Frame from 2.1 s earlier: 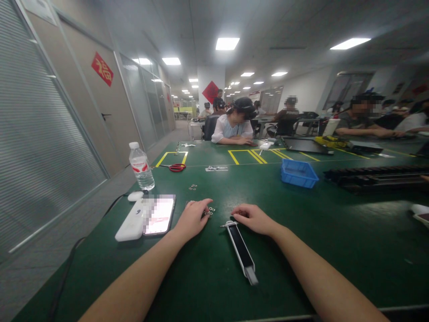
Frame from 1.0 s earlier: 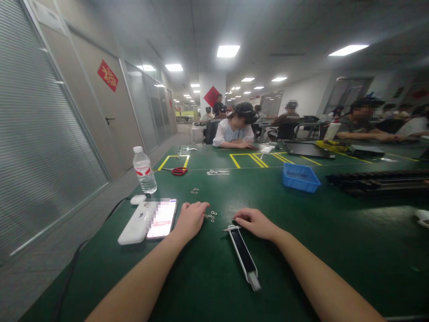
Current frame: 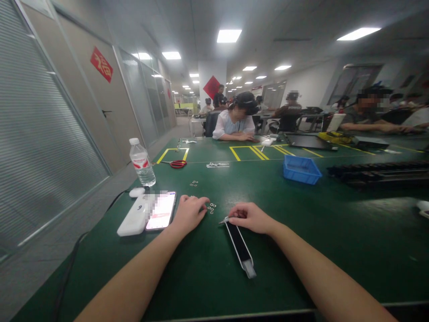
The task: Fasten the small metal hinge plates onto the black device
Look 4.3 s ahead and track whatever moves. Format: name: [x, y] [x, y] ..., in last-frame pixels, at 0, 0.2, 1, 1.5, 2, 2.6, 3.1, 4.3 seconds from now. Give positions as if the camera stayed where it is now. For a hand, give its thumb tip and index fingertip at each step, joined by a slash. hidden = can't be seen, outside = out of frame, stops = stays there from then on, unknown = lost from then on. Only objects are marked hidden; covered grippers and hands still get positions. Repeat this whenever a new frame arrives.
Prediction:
left hand: [203, 210]/[209, 204] [203, 210]/[209, 206] [204, 210]/[207, 208] [203, 208]/[209, 209] [203, 208]/[208, 211] [212, 213]/[218, 214] [215, 215]/[221, 218] [218, 217]/[221, 218]

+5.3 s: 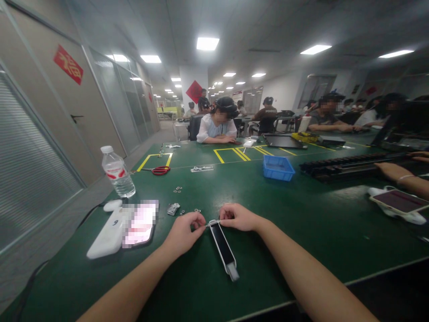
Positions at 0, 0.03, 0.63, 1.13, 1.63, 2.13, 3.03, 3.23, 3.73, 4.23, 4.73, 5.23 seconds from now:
black device with white frame: [223, 249] [223, 249] [224, 249] [224, 248] [224, 249] [224, 249] [224, 249] [224, 249] [215, 251] stops
left hand: [203, 228]/[205, 228] [203, 228]/[205, 228] [202, 228]/[209, 228] [203, 227]/[210, 223] [205, 230]/[212, 225] [205, 230]/[210, 226] [207, 229]/[209, 223] [207, 227]/[209, 224] [201, 228]/[202, 227] [201, 231]/[203, 227] [197, 232]/[195, 206] [197, 233]/[200, 214]

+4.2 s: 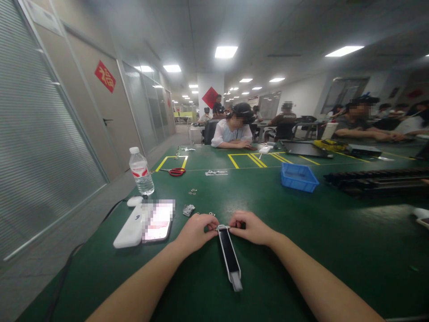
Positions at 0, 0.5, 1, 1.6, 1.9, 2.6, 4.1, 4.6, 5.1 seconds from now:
left hand: [216, 234]/[218, 230] [212, 234]/[211, 209] [212, 235]/[215, 217] [206, 218]/[209, 209] [220, 224]/[217, 213] [222, 223]/[217, 215] [214, 231]/[216, 232] stops
right hand: [231, 231]/[230, 231] [233, 232]/[230, 230] [233, 232]/[230, 231] [231, 226]/[229, 224] [223, 229]/[222, 223] [222, 227]/[223, 226] [232, 230]/[231, 228] stops

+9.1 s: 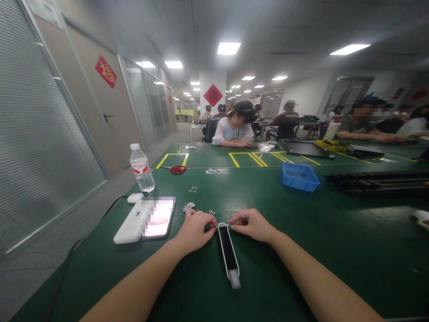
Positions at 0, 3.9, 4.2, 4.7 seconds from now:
right hand: [232, 228]/[230, 226] [228, 220]/[229, 223] [227, 211]/[228, 221] [227, 218]/[228, 225]

